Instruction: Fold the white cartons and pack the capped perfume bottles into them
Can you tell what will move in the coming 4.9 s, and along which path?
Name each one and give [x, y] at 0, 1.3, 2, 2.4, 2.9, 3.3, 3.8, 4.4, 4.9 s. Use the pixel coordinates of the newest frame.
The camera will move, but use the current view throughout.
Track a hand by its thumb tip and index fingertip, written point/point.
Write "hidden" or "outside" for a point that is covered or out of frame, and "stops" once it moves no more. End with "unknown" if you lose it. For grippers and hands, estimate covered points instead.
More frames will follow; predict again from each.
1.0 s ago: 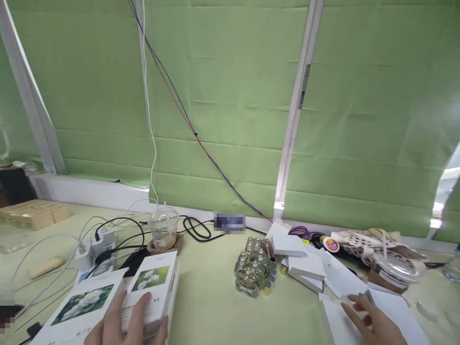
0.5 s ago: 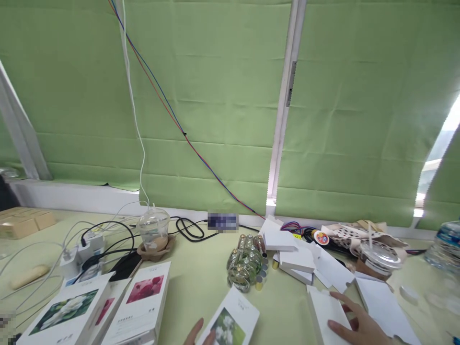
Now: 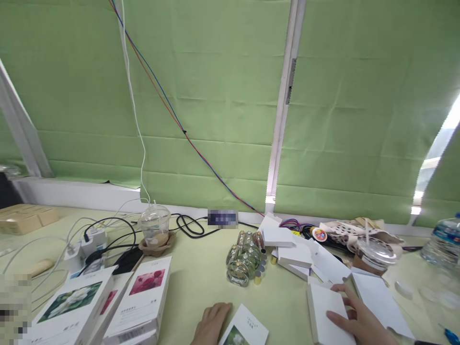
plain white cardboard insert: [328, 314] [265, 264] [266, 266] [264, 276] [262, 283] [260, 286] [259, 286] [257, 287] [255, 289]
right hand: [329, 305]/[332, 292] [282, 268]/[284, 273] [279, 266]/[282, 271] [276, 277]/[272, 277] [275, 292]/[266, 283] [272, 298]/[262, 293] [272, 283]/[265, 290] [275, 295]/[264, 287] [272, 300]/[262, 291]

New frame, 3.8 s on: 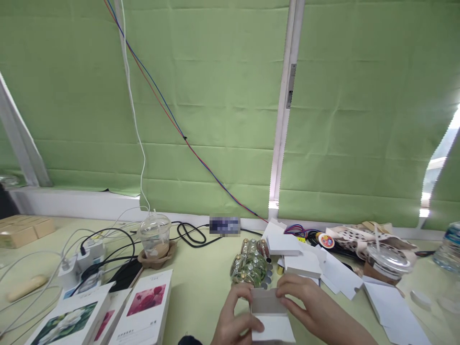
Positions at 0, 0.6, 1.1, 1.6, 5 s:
white carton with white flowers on light green picture: [272, 328] [269, 326] [267, 326] [228, 309] [192, 264]
plain white cardboard insert: [269, 302] [266, 303] [264, 305] [226, 279] hidden
white carton with pink rose picture: [144, 310] [144, 310] [144, 310] [144, 310] [272, 328]
left hand: [262, 333]/[264, 333] [259, 336]/[261, 332] [262, 334]/[249, 297] [224, 315]/[218, 279] [258, 333]/outside
right hand: [283, 298]/[275, 306] [287, 312]/[274, 303] [283, 318]/[272, 308] [290, 281]/[279, 271] [305, 250]/[303, 247]

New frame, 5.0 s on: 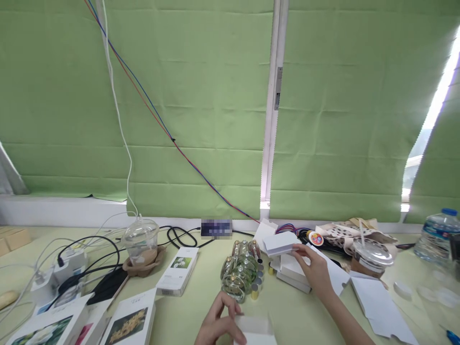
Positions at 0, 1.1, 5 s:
white carton with pink rose picture: [255, 333] [261, 321] hidden
plain white cardboard insert: [282, 243] [276, 280] hidden
left hand: [244, 338]/outside [252, 329]/[246, 271] unknown
right hand: [294, 250]/[293, 248] [292, 269]/[291, 277] [299, 252]/[293, 251]

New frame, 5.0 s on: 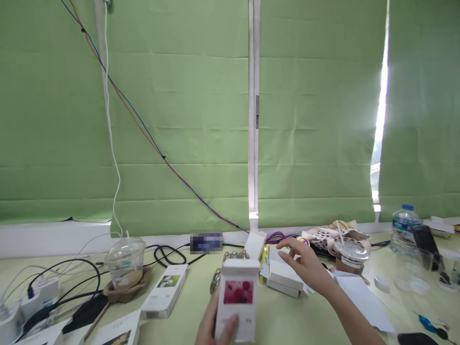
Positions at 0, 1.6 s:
right hand: [281, 252]/[277, 252] [295, 289]/[289, 276]

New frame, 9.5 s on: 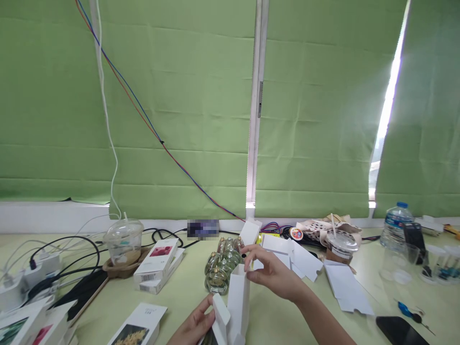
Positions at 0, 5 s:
white carton with yellow flower picture: [216, 330] [205, 326]
plain white cardboard insert: [239, 302] [223, 318]
left hand: [222, 308]/[226, 289] [213, 299]/[214, 293]
right hand: [247, 276]/[247, 273] [231, 292]/[223, 299]

